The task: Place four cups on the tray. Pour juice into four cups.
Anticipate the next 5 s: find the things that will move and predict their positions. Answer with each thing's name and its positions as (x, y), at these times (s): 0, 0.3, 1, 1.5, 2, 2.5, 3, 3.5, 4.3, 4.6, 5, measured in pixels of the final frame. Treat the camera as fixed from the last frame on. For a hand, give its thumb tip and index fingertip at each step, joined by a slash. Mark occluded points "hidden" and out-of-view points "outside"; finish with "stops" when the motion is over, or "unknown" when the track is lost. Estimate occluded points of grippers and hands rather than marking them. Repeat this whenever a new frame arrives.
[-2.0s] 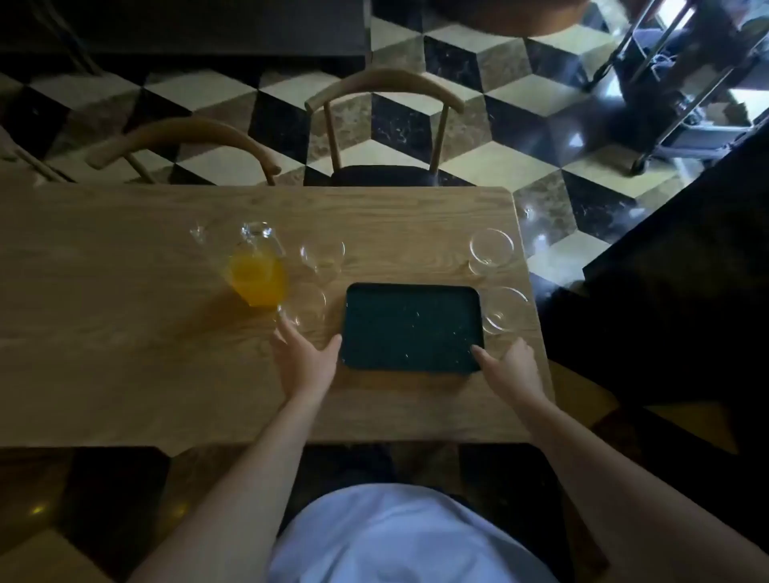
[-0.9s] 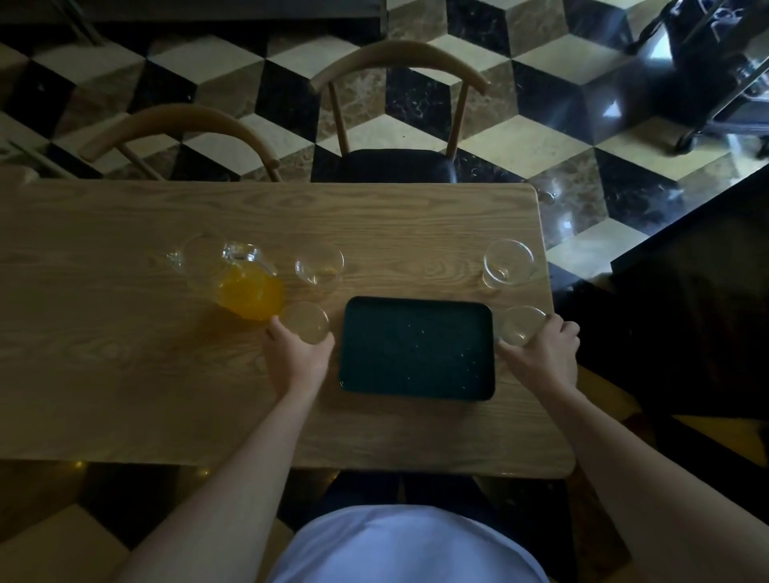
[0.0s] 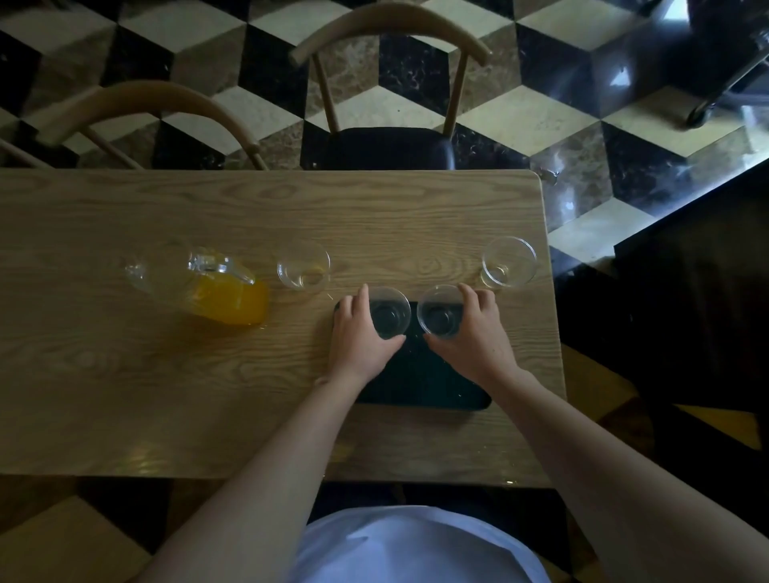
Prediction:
clear plastic cup: (304, 268) (304, 268) (304, 268) (313, 265) (312, 254) (383, 316) (375, 399) (380, 375) stops
clear plastic cup: (507, 263) (507, 263) (507, 263) (501, 261) (507, 253) (470, 320) (452, 402) (443, 377) stops
left hand: (403, 335)/(359, 285) (402, 330)/(356, 280) (348, 276)/(299, 224) (332, 282)/(290, 237) (336, 270)/(291, 229) (415, 348)/(365, 272) (402, 426)/(361, 369) (402, 401)/(370, 343) (302, 354)/(281, 339) (147, 323)/(165, 308) (129, 301)/(170, 280)
right hand: (426, 337)/(460, 287) (425, 337)/(460, 283) (479, 273)/(539, 243) (480, 273)/(523, 235) (481, 269)/(529, 224) (436, 352)/(491, 272) (427, 426)/(469, 367) (420, 401)/(461, 344) (416, 357)/(438, 324) (269, 290)/(280, 255) (237, 281)/(234, 264)

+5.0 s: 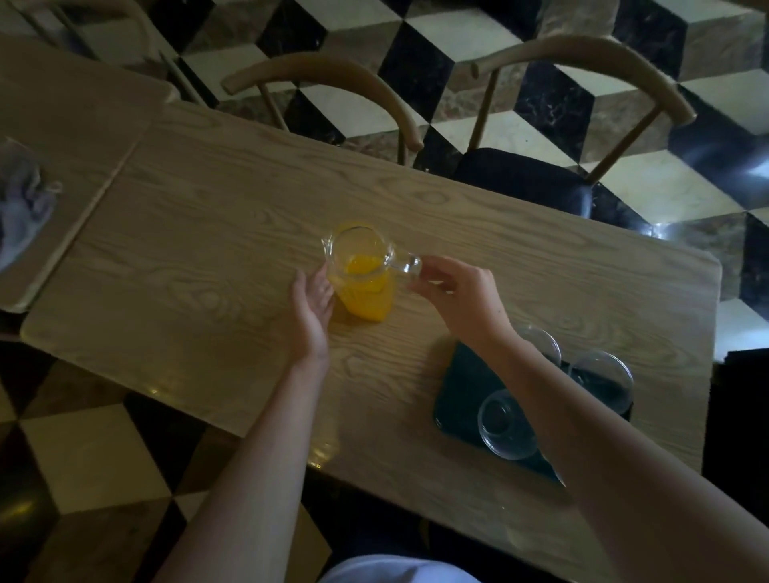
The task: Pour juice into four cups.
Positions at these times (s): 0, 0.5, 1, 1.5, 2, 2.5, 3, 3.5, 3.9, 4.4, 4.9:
ribbed glass pitcher: (363, 273) (363, 268) (442, 249) outside outside (691, 580) (671, 580) outside outside outside outside
left hand: (301, 270)/(334, 259) (309, 273)/(331, 259) (360, 231)/(403, 222) outside (690, 484)/(753, 494) (597, 520)/(635, 521) (580, 524)/(616, 521) (585, 529)/(634, 530) (603, 545)/(643, 539) (598, 537)/(646, 536) (601, 536)/(645, 525)
right hand: (411, 285)/(410, 266) (404, 263)/(406, 269) (527, 255)/(521, 265) outside outside outside (723, 567)/(711, 563) (721, 561)/(724, 580) (719, 559)/(707, 554) (719, 550)/(715, 552) (718, 536)/(702, 526)

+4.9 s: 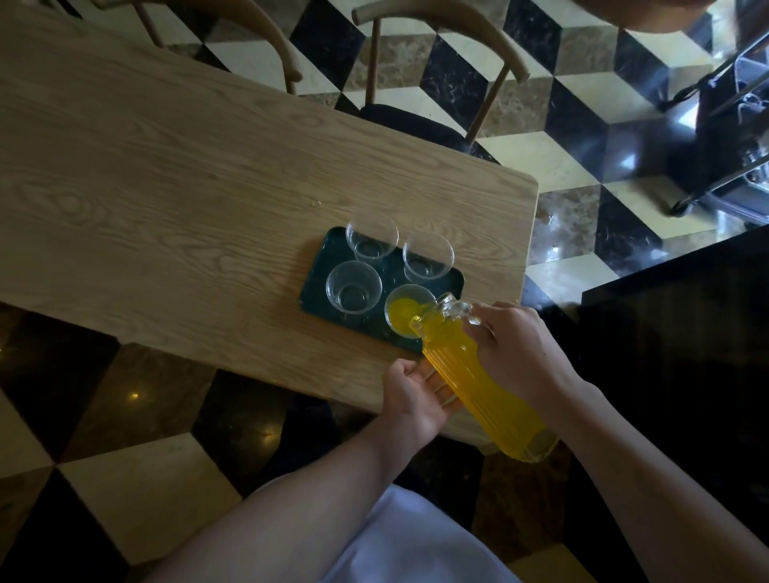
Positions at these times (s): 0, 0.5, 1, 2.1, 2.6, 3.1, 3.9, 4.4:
ribbed glass pitcher: (483, 382) (485, 376) (485, 369) (485, 330) (498, 320) (503, 307) stops
left hand: (418, 363)/(452, 352) (420, 358)/(451, 345) (420, 350)/(447, 335) (428, 306)/(449, 300) (443, 305)/(462, 297) (450, 298)/(467, 288) (450, 298)/(472, 285) (451, 296)/(473, 284)
right hand: (471, 319)/(467, 321) (468, 310)/(463, 310) (474, 303)/(477, 315) (517, 295)/(511, 292) (510, 263)/(504, 269) (502, 250)/(498, 260) (491, 244)/(490, 251) (489, 238)/(490, 247)

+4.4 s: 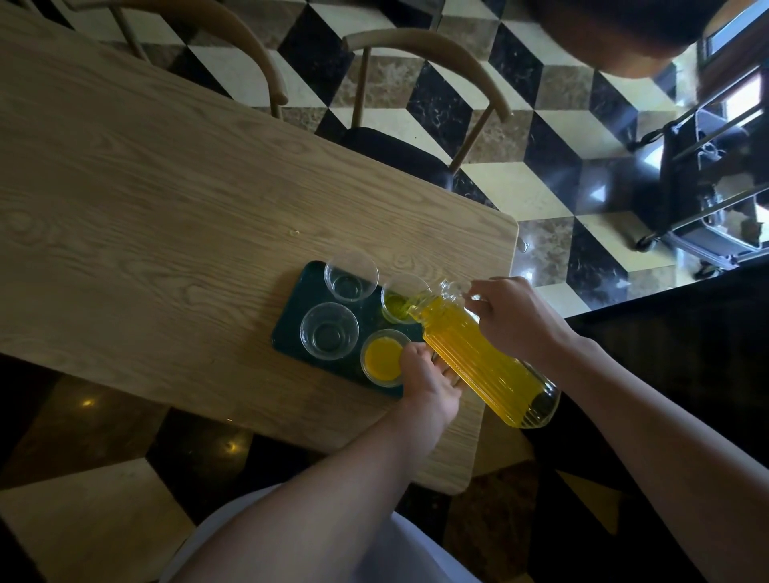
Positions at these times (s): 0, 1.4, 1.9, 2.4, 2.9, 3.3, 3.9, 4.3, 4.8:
ribbed glass pitcher: (482, 358) (496, 348) (507, 342) (508, 340) (486, 343) (455, 338) (428, 327) (420, 320) (428, 324)
left hand: (429, 346)/(452, 334) (442, 336)/(466, 320) (449, 332)/(473, 315) (450, 330)/(476, 310) (433, 323)/(452, 311) (403, 315)/(428, 305) (380, 322)/(400, 306) (371, 315)/(393, 301) (377, 318)/(401, 304)
right hand: (470, 295)/(470, 302) (482, 276)/(480, 284) (495, 268)/(484, 270) (490, 264)/(486, 272) (507, 278)/(495, 284) (489, 295)/(480, 295) (421, 269)/(417, 269) (405, 261)/(403, 268) (407, 259)/(407, 266)

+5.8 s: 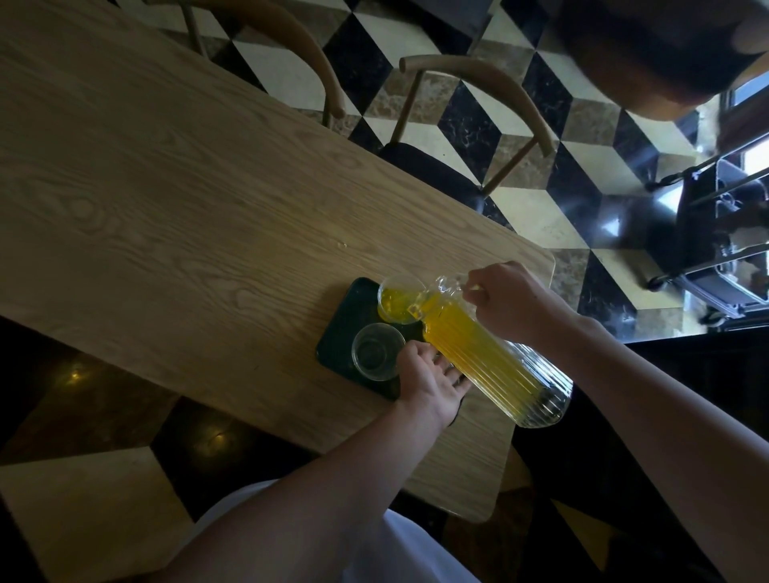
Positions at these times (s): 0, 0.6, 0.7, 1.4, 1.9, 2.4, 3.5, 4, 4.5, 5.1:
ribbed glass pitcher: (488, 356) (495, 349) (495, 348) (491, 337) (478, 368) (465, 410) (451, 424) (455, 424) (463, 419) (454, 398)
left hand: (437, 345)/(452, 333) (440, 339)/(438, 339) (442, 339)/(440, 337) (434, 325)/(429, 321) (423, 350)/(439, 335) (412, 398)/(423, 381) (393, 407)/(414, 393) (396, 408)/(417, 395) (400, 406)/(424, 393) (402, 401)/(436, 390)
right hand: (474, 290)/(467, 295) (483, 281)/(470, 287) (485, 280)/(471, 288) (491, 261)/(483, 266) (504, 311)/(489, 309) (473, 359)/(464, 358) (435, 354)/(439, 367) (437, 347)/(441, 366) (429, 339)/(435, 352) (395, 324)/(403, 333)

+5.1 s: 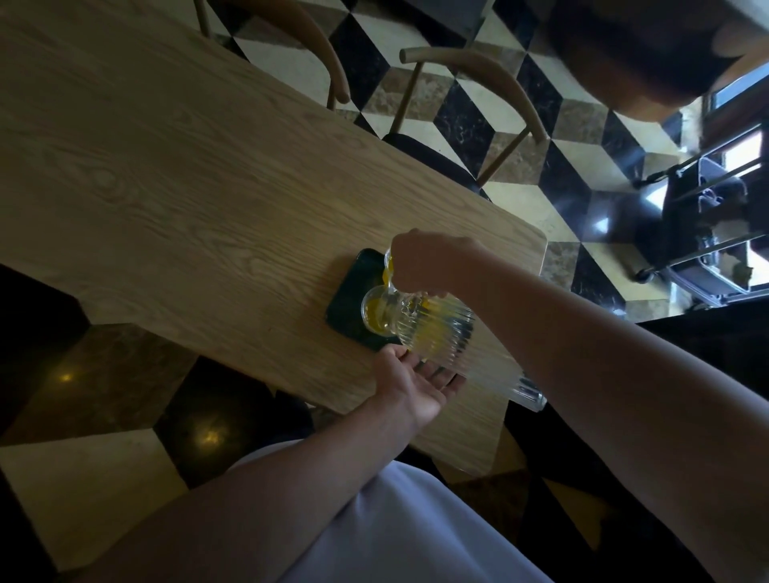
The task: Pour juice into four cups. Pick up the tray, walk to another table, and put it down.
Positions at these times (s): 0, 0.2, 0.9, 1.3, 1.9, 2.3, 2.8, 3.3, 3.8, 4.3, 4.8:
ribbed glass pitcher: (458, 341) (460, 333) (463, 319) (395, 298) (335, 181) (303, 150) (283, 143) (284, 153) stops
left hand: (409, 350)/(440, 341) (412, 341)/(443, 333) (401, 317)/(430, 316) (366, 256)/(366, 265) (307, 145)/(312, 178) (306, 187)/(286, 132) (307, 177)/(267, 139) (301, 188)/(261, 148) (275, 238)/(255, 217) (357, 290)/(362, 251) (332, 298)/(355, 258)
right hand: (405, 271)/(413, 276) (402, 262)/(409, 271) (415, 244)/(423, 259) (422, 210)/(416, 224) (394, 189)/(383, 172) (361, 163)/(353, 147) (336, 166)/(325, 140) (334, 185)/(328, 161) (417, 221)/(436, 196) (475, 349)/(494, 327) (460, 374)/(474, 335)

